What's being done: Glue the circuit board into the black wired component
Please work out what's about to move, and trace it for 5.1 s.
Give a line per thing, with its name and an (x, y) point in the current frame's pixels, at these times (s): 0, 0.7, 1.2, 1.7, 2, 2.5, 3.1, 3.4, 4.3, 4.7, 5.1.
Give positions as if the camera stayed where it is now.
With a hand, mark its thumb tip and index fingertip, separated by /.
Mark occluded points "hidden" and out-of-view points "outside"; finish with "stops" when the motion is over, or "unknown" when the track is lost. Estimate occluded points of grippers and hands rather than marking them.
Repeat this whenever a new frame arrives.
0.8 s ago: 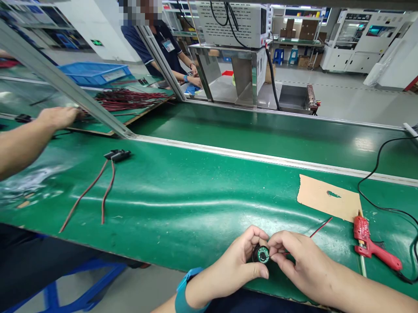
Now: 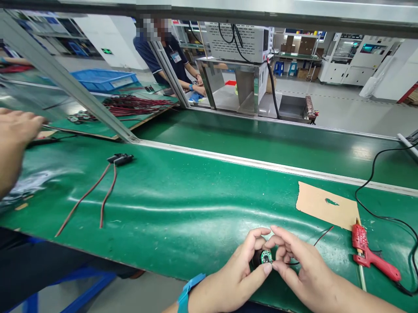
black wired component with green circuit board: (264, 256) (264, 256) (262, 262) (264, 264) (266, 268) (266, 270) (266, 269) (270, 265) (272, 262) (272, 266) (272, 268)
left hand: (270, 267)/(272, 233) (265, 267)/(267, 234) (264, 267)/(270, 231) (264, 265)/(274, 231) (265, 271)/(277, 234) (270, 272)/(278, 238) (269, 275)/(276, 237) (272, 270)/(273, 233) (273, 259)/(273, 244) (272, 265)/(276, 252) (274, 265)/(277, 255)
right hand: (280, 263)/(271, 232) (274, 261)/(268, 242) (277, 265)/(266, 255) (284, 271)/(263, 254) (285, 271)/(264, 250) (282, 269)/(265, 262) (275, 284)/(274, 246) (272, 273)/(276, 240) (279, 271)/(283, 248) (279, 274)/(285, 249) (280, 275)/(285, 251)

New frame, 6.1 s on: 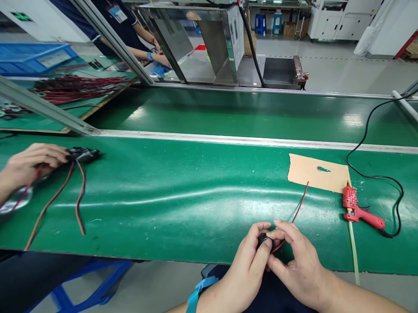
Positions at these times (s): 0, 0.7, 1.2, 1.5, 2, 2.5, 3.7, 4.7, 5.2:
black wired component with green circuit board: (265, 241) (267, 249) (267, 248) (264, 244) (265, 240) (264, 243) (265, 244) (263, 248) (264, 251)
left hand: (269, 237)/(273, 229) (268, 244)/(275, 253) (269, 247)/(275, 236) (269, 243)/(274, 239) (270, 240)/(275, 234) (276, 242)/(279, 237) (268, 239)/(272, 237) (271, 246)/(277, 245) (272, 246)/(278, 251)
right hand: (274, 247)/(276, 225) (274, 256)/(271, 238) (274, 254)/(274, 232) (273, 255)/(275, 226) (276, 238)/(271, 217) (274, 241)/(260, 224) (296, 259)/(288, 259) (271, 258)/(265, 239) (271, 262)/(265, 245)

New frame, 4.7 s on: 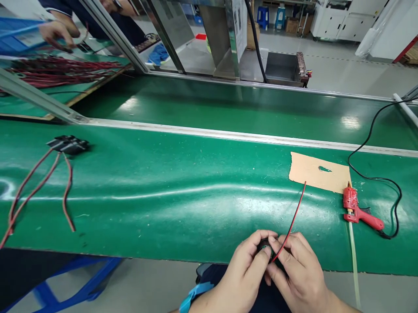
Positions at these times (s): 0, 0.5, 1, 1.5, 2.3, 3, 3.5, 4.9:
black wired component with green circuit board: (265, 248) (265, 251) (268, 254) (263, 249) (262, 251) (257, 243) (258, 241) (262, 244)
left hand: (273, 246)/(278, 244) (273, 246)/(279, 251) (272, 251)/(278, 241) (268, 252)/(273, 237) (267, 253)/(272, 242) (262, 240)/(268, 234) (264, 239)/(266, 231) (271, 253)/(274, 234)
right hand: (272, 258)/(267, 239) (272, 263)/(267, 245) (275, 260)/(268, 244) (283, 260)/(271, 249) (278, 258)/(270, 254) (277, 251)/(270, 233) (281, 239)/(274, 229) (280, 241)/(266, 224)

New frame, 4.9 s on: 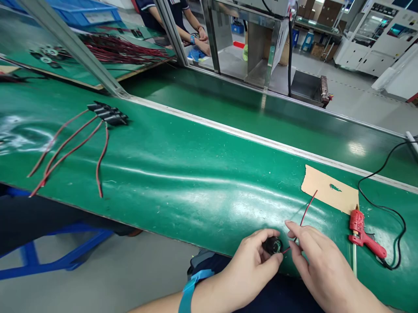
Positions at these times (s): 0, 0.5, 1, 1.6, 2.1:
black wired component with green circuit board: (272, 245) (270, 244) (260, 242) (235, 244) (200, 231)
left hand: (282, 254)/(284, 238) (279, 245)/(278, 242) (266, 241)/(266, 235) (246, 252)/(243, 237) (210, 233)/(212, 219)
right hand: (295, 244)/(284, 225) (301, 261)/(302, 267) (304, 228)/(307, 238) (290, 191)/(292, 194) (350, 165)/(349, 171)

